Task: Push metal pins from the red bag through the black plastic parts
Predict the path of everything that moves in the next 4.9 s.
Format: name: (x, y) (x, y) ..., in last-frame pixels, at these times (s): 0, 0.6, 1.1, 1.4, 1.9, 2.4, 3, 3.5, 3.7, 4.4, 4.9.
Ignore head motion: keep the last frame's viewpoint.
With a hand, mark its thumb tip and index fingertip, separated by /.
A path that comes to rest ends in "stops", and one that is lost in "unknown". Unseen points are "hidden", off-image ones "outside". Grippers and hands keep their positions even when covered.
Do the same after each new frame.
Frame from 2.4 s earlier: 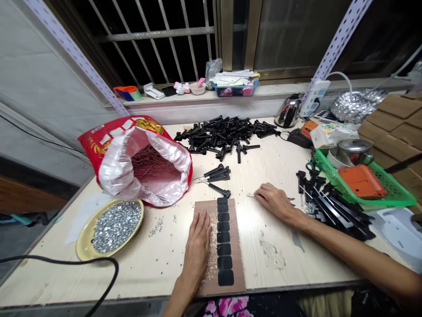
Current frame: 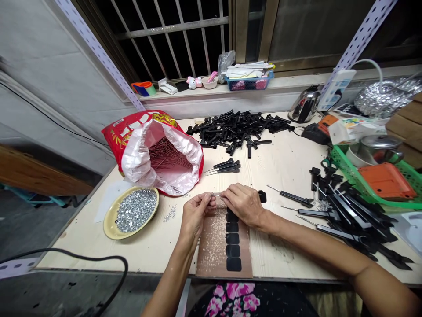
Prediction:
black plastic part with metal pin: (244, 196) (246, 199) (256, 201) (259, 192) (254, 213) (255, 212) (257, 206) (258, 204) (282, 186) (294, 179) (294, 179)
left hand: (212, 195)/(212, 195) (216, 197)/(216, 198) (223, 201)/(225, 198) (219, 204)/(219, 195) (219, 207)/(219, 198) (218, 205)/(218, 198) (218, 205)/(219, 198) (217, 206)/(218, 198) (216, 207)/(217, 199) (190, 186)/(193, 180) (185, 213)/(188, 208)
right hand: (223, 197)/(224, 198) (224, 200)/(225, 199) (237, 200)/(237, 199) (241, 196)/(243, 196) (239, 211)/(242, 213) (239, 208)/(243, 211) (239, 210)/(242, 211) (240, 205)/(243, 206) (263, 185)/(263, 186) (216, 174)/(216, 174) (222, 176)/(223, 177)

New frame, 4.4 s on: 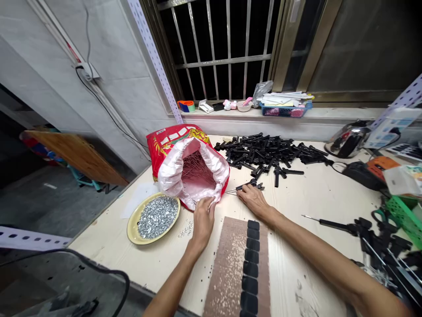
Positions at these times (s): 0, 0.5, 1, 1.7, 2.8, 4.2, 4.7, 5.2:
black plastic part with metal pin: (249, 189) (256, 200) (270, 215) (250, 226) (261, 233) (288, 252) (289, 250) (289, 246)
left hand: (215, 204)/(218, 198) (205, 234)/(208, 228) (208, 218)/(210, 216) (219, 215)/(219, 215) (230, 219)/(231, 220) (243, 239)/(243, 225) stops
right hand: (240, 197)/(239, 196) (246, 201)/(246, 202) (258, 209)/(254, 207) (237, 220)/(232, 217) (241, 225)/(240, 224) (265, 241)/(266, 244) (267, 246)/(268, 252) (268, 241)/(269, 246)

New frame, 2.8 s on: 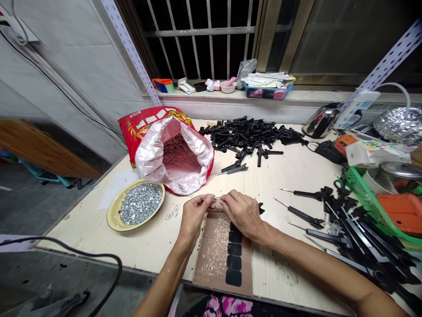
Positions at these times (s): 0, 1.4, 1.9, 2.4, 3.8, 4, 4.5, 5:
black plastic part with metal pin: (242, 205) (265, 220) (266, 217) (266, 214) (281, 212) (290, 202) (302, 201) (302, 201)
left hand: (214, 197)/(215, 198) (227, 215)/(227, 203) (226, 215)/(226, 203) (227, 215)/(226, 203) (223, 216)/(225, 204) (223, 216)/(225, 204) (184, 217)/(187, 211) (188, 208)/(192, 209)
right hand: (224, 201)/(223, 201) (246, 213)/(247, 216) (248, 218)/(249, 222) (249, 213)/(250, 218) (261, 212)/(260, 214) (268, 198)/(266, 197) (226, 174)/(225, 172) (227, 178)/(227, 178)

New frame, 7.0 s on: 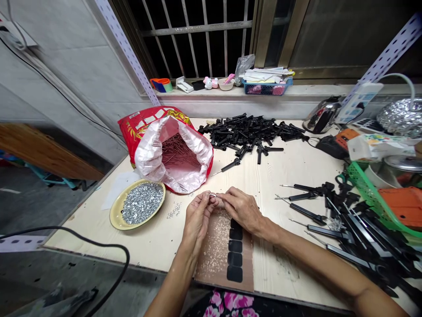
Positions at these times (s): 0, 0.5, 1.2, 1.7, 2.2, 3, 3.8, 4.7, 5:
black plastic part with metal pin: (239, 202) (243, 204) (251, 208) (254, 208) (254, 211) (254, 210) (256, 212) (253, 207) (255, 206)
left hand: (213, 195)/(210, 194) (216, 196)/(214, 196) (222, 202)/(220, 199) (225, 203)/(222, 202) (228, 204)/(225, 202) (228, 204)/(225, 203) (230, 202)/(228, 201) (227, 197)/(226, 196) (231, 198)/(227, 196)
right hand: (224, 202)/(216, 196) (227, 202)/(220, 196) (233, 205)/(230, 204) (234, 205)/(234, 206) (235, 206)/(233, 205) (237, 207)/(234, 206) (238, 207)/(236, 204) (238, 202)/(233, 199) (240, 203)/(236, 201)

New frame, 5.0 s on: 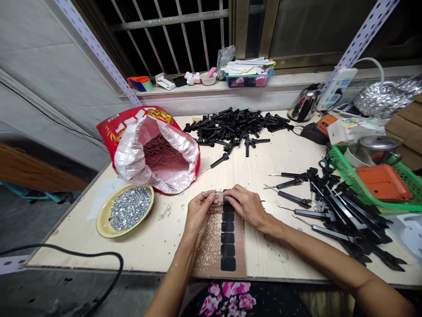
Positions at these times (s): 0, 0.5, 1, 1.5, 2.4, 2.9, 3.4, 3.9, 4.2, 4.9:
black plastic part with metal pin: (243, 199) (244, 201) (255, 195) (249, 216) (256, 193) (253, 207) (281, 203) (285, 198) (287, 195) (293, 187)
black plastic part with metal pin: (219, 161) (219, 161) (219, 161) (219, 161) (219, 161) (219, 161) (219, 161) (220, 166) (230, 171) (220, 199)
left hand: (217, 194)/(215, 192) (218, 196)/(218, 194) (217, 206)/(219, 199) (216, 205)/(216, 197) (213, 204)/(214, 197) (213, 204)/(215, 197) (213, 207)/(215, 200) (185, 218)/(188, 209) (178, 213)/(182, 207) (184, 202)/(187, 200)
right hand: (228, 198)/(224, 196) (228, 199)/(224, 196) (240, 200)/(239, 201) (238, 211)/(238, 217) (240, 201)/(242, 207) (236, 209)/(239, 210) (264, 198)/(265, 203) (210, 171)/(209, 171) (214, 169)/(214, 169) (202, 203)/(196, 200)

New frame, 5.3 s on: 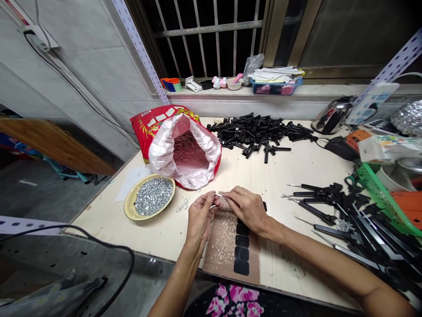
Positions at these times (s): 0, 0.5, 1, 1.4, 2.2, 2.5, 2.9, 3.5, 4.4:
black plastic part with metal pin: (244, 202) (248, 203) (250, 202) (249, 202) (252, 205) (259, 211) (262, 213) (272, 204) (271, 213)
left hand: (216, 195)/(215, 194) (220, 197)/(222, 194) (221, 196)/(223, 197) (222, 197)/(223, 198) (226, 198)/(226, 200) (232, 200)/(232, 203) (236, 202)/(237, 204) (233, 214)/(233, 200) (232, 214)/(233, 200)
right hand: (228, 200)/(222, 196) (232, 198)/(232, 200) (231, 199)/(230, 197) (231, 200)/(232, 199) (235, 201)/(233, 201) (242, 204)/(240, 203) (246, 208)/(241, 204) (257, 211)/(256, 217) (255, 210)/(256, 215)

